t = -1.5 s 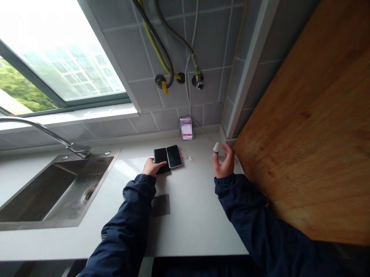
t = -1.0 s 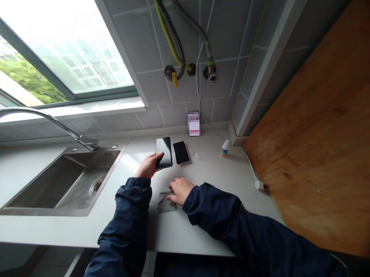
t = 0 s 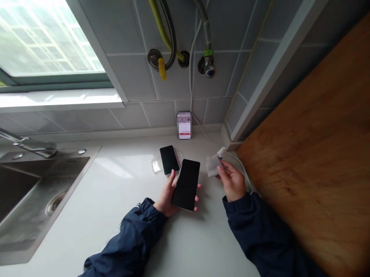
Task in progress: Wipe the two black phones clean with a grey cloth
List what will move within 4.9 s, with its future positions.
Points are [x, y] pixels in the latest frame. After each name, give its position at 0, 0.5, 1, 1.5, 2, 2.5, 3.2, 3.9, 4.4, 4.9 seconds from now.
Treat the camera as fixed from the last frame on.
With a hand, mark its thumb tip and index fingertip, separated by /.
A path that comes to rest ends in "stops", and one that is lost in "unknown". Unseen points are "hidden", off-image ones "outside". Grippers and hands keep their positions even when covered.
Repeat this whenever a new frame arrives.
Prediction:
large black phone: [186, 185] [184, 187] [186, 189] [187, 192] [187, 191] [187, 191] [186, 188] [187, 187] [188, 190] [189, 191]
grey cloth: [213, 165] [192, 172] [186, 186] [188, 181] [180, 199] [193, 177] [196, 175] [192, 182] [198, 173] [196, 176]
left hand: [176, 172]/[197, 178] [176, 172]/[195, 181] [173, 172]/[194, 179] [176, 174]/[197, 181] [172, 173]/[195, 183] [178, 173]/[194, 175] [178, 173]/[199, 185] [176, 172]/[194, 176] [179, 175]/[200, 185] [177, 174]/[196, 178]
right hand: [218, 166]/[217, 160] [193, 192]/[188, 175] [185, 218]/[178, 189] [184, 214]/[181, 183] [180, 235]/[172, 202] [192, 201]/[187, 178] [197, 198]/[191, 176] [192, 210]/[185, 186] [193, 200]/[190, 177] [192, 201]/[188, 180]

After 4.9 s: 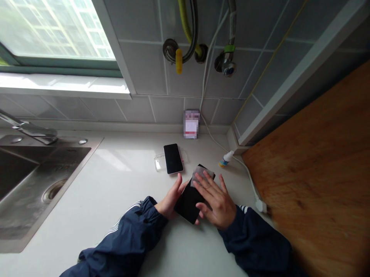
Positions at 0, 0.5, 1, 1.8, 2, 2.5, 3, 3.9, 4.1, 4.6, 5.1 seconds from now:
large black phone: [194, 194] [191, 190] [192, 190] [189, 188] [190, 189] [190, 189] [190, 189] [193, 188] [192, 188] [194, 187] [193, 184]
grey cloth: [201, 178] [192, 194] [200, 180] [197, 183] [201, 178] [198, 184] [190, 203] [193, 181] [187, 190] [189, 188] [186, 193]
left hand: [183, 175]/[202, 181] [178, 172]/[198, 178] [182, 173]/[198, 176] [180, 173]/[196, 174] [182, 174]/[196, 174] [182, 174]/[199, 177] [178, 173]/[197, 176] [185, 179]/[197, 176] [186, 180]/[197, 178] [187, 181]/[198, 178] [184, 177]/[197, 184]
right hand: [197, 205]/[194, 183] [192, 227]/[187, 204] [197, 205]/[194, 182] [197, 209]/[192, 186] [199, 203]/[197, 180] [197, 209]/[192, 187] [195, 237]/[186, 214] [192, 214]/[189, 182] [188, 228]/[183, 193] [190, 221]/[185, 189] [185, 228]/[180, 197]

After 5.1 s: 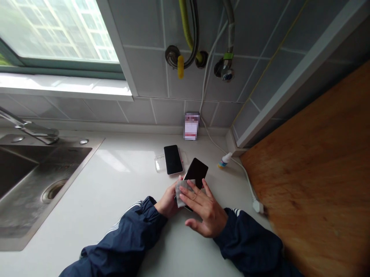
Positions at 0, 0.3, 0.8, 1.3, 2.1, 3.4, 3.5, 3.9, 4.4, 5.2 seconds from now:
grey cloth: [186, 193] [199, 173] [199, 176] [197, 181] [195, 182] [199, 178] [200, 177] [202, 174] [197, 182] [196, 184]
left hand: [183, 177]/[197, 184] [188, 180]/[201, 180] [189, 179]/[201, 179] [188, 180]/[201, 180] [183, 175]/[199, 176] [183, 178]/[191, 172] [183, 178]/[191, 172] [182, 177]/[192, 172] [179, 174]/[193, 171] [181, 175]/[196, 174]
right hand: [185, 227]/[180, 197] [198, 193]/[196, 174] [198, 195]/[193, 178] [197, 200]/[193, 181] [194, 202]/[190, 184] [201, 197]/[195, 180] [201, 197]/[195, 179] [201, 196]/[198, 175] [197, 207]/[192, 183] [197, 206]/[191, 186]

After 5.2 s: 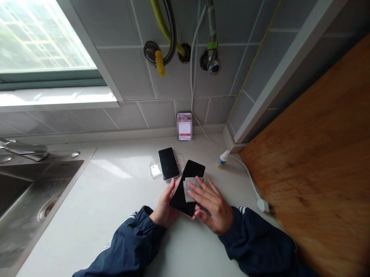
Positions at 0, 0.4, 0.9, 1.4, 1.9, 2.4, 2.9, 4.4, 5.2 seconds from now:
large black phone: [187, 189] [188, 188] [187, 189] [190, 192] [188, 191] [186, 188] [192, 195] [195, 197] [191, 192]
grey cloth: [193, 189] [198, 178] [189, 198] [195, 183] [182, 207] [189, 195] [201, 175] [203, 175] [188, 196]
left hand: [177, 180]/[193, 178] [177, 180]/[193, 177] [177, 179]/[193, 176] [178, 182]/[193, 177] [171, 179]/[188, 177] [172, 179]/[189, 174] [186, 192]/[196, 178] [187, 194]/[199, 181] [177, 182]/[198, 186]
right hand: [195, 214]/[188, 192] [198, 202]/[194, 180] [192, 230]/[185, 200] [191, 217]/[191, 185] [184, 255]/[177, 212] [189, 225]/[183, 196] [197, 204]/[200, 175] [198, 200]/[200, 175] [185, 229]/[180, 198]

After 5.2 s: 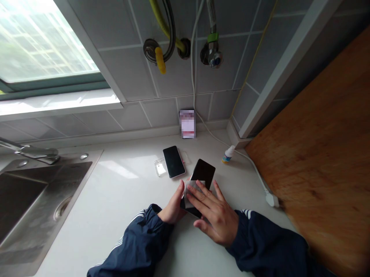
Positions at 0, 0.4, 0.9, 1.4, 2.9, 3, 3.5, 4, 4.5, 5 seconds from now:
large black phone: [198, 189] [196, 187] [196, 187] [196, 187] [192, 184] [192, 185] [192, 183] [197, 184] [202, 190] [203, 192]
grey cloth: [194, 193] [196, 190] [198, 186] [198, 186] [193, 199] [193, 201] [189, 202] [191, 196] [202, 179] [210, 170]
left hand: [183, 180]/[204, 183] [182, 177]/[200, 175] [183, 178]/[200, 174] [184, 178]/[200, 174] [177, 176]/[193, 172] [177, 176]/[194, 172] [175, 179]/[191, 171] [180, 185]/[201, 183] [191, 192]/[199, 176] [194, 193]/[205, 176]
right hand: [193, 226]/[187, 195] [195, 218]/[190, 190] [196, 214]/[192, 187] [196, 213]/[192, 186] [198, 237]/[188, 205] [198, 236]/[188, 207] [192, 246]/[183, 206] [192, 233]/[185, 200] [201, 206]/[198, 180] [208, 194]/[209, 171]

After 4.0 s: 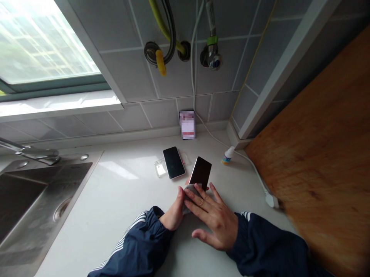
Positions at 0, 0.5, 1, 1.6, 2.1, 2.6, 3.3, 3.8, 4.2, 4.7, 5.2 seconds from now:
large black phone: [197, 185] [202, 191] [203, 193] [201, 192] [198, 190] [195, 188] [201, 193] [199, 190] [194, 185] [198, 186] [199, 191]
grey cloth: [191, 197] [202, 180] [210, 171] [211, 170] [210, 171] [209, 172] [210, 172] [195, 191] [189, 202] [190, 200] [203, 179]
left hand: [180, 186]/[201, 183] [190, 192]/[199, 176] [194, 194]/[204, 177] [194, 192]/[205, 178] [188, 187]/[201, 177] [185, 184]/[199, 175] [195, 192]/[205, 177] [180, 184]/[201, 182] [176, 179]/[192, 173] [177, 184]/[200, 180] [187, 186]/[197, 175]
right hand: [192, 234]/[185, 201] [201, 207]/[198, 181] [208, 195]/[209, 172] [210, 192]/[211, 170] unknown

